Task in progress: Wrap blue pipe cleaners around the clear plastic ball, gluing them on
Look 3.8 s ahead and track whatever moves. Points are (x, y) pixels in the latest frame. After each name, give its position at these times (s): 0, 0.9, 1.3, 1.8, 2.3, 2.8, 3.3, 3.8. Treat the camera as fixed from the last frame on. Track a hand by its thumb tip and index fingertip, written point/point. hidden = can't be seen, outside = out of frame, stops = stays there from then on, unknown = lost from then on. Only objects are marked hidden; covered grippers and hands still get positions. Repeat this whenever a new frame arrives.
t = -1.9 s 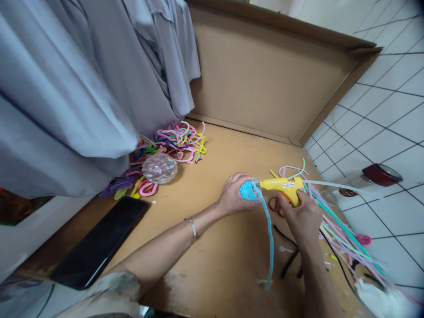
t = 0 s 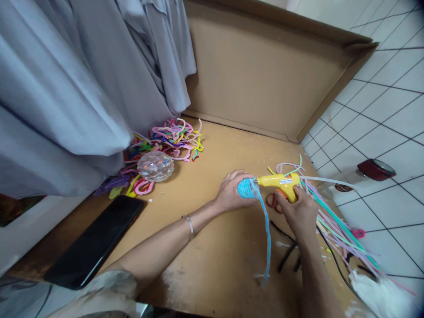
yellow hot glue gun: (282, 183) (282, 183) (280, 186) (288, 184) (287, 191) (288, 195) stops
blue pipe cleaner: (268, 230) (266, 229) (266, 229) (256, 233) (253, 234) (263, 235) (265, 235) (296, 248)
right hand: (279, 191)/(290, 202) (278, 191)/(289, 201) (276, 194)/(284, 202) (285, 190)/(293, 194) (281, 194)/(293, 199) (253, 199)/(252, 188) (256, 198)/(256, 188) (262, 192)/(258, 192)

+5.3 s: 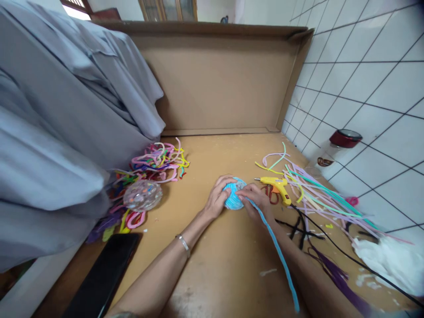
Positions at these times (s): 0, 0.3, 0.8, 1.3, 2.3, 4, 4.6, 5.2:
blue pipe cleaner: (274, 240) (275, 243) (274, 243) (273, 242) (276, 240) (292, 226) stops
right hand: (240, 197)/(233, 195) (240, 197)/(232, 196) (239, 197)/(232, 196) (237, 199)/(231, 197) (237, 199)/(230, 198) (237, 194)/(241, 198) stops

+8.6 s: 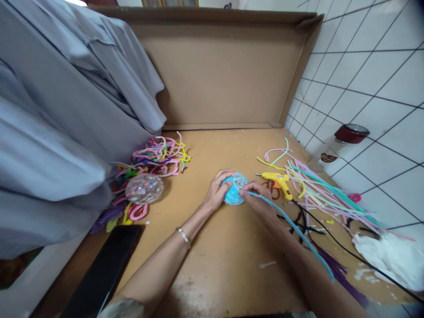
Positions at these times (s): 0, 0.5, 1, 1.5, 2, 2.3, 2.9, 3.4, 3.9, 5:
blue pipe cleaner: (294, 226) (293, 224) (293, 224) (295, 223) (276, 228) (261, 228) (264, 229) (257, 235) (263, 234) (262, 233)
left hand: (231, 183)/(237, 178) (232, 186)/(237, 178) (234, 186)/(237, 177) (244, 208)/(239, 180) (242, 196)/(240, 176) (240, 196)/(239, 175) (239, 197)/(240, 177) (233, 181)/(238, 178) (234, 182)/(239, 178) (242, 199)/(241, 179)
right hand: (240, 190)/(244, 194) (241, 190)/(244, 193) (241, 190)/(244, 192) (242, 189)/(246, 193) (241, 191)/(243, 189) (242, 191)/(239, 184) (242, 191)/(236, 187) (241, 193)/(237, 190) (242, 191)/(236, 189) (243, 191)/(238, 186)

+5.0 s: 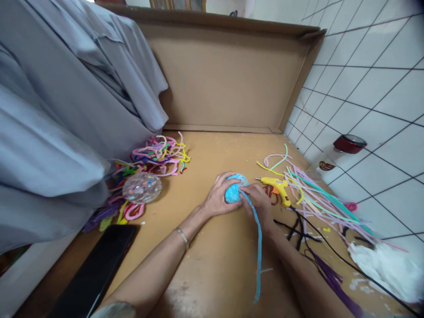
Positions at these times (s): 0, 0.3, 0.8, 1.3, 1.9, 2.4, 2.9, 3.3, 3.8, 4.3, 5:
yellow hot glue gun: (277, 185) (277, 185) (277, 185) (277, 185) (277, 185) (277, 185) (277, 185) (272, 181) (278, 178) (285, 171) (269, 183)
blue pipe cleaner: (260, 238) (254, 234) (273, 235) (270, 233) (250, 232) (240, 188) (203, 180) (188, 178) (186, 174) (188, 169) (186, 173)
left hand: (241, 203)/(241, 183) (243, 205)/(240, 181) (241, 204)/(241, 182) (241, 204)/(242, 181) (240, 205)/(242, 181) (240, 205)/(243, 182) (237, 201)/(237, 177) (233, 194)/(228, 172) (233, 196)/(229, 173) (234, 199)/(233, 175) (234, 198)/(233, 175)
right hand: (242, 195)/(238, 189) (243, 193)/(239, 189) (249, 190)/(242, 189) (249, 190)/(243, 190) (247, 192)/(239, 188) (240, 187)/(240, 195) (230, 177)/(229, 180) (265, 179)/(276, 179) (274, 184)/(284, 185) (280, 177)/(285, 183) (269, 188)/(275, 189)

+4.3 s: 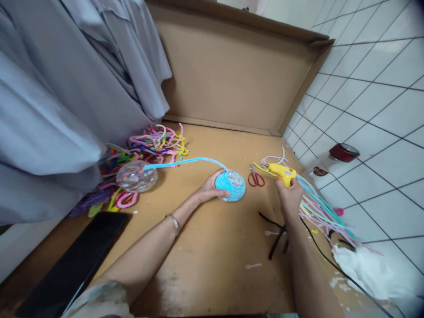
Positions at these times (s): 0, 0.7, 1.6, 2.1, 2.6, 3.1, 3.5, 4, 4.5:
yellow hot glue gun: (282, 172) (266, 184) (257, 162) (255, 163) (254, 164) (259, 166) (254, 164) stops
blue pipe cleaner: (187, 162) (185, 166) (190, 171) (189, 173) (190, 176) stops
right hand: (276, 179)/(281, 184) (264, 188)/(270, 189) (260, 170)/(265, 166) (260, 172)/(264, 168) (260, 172)/(263, 169) (262, 175)/(266, 172) (259, 172)/(262, 169) stops

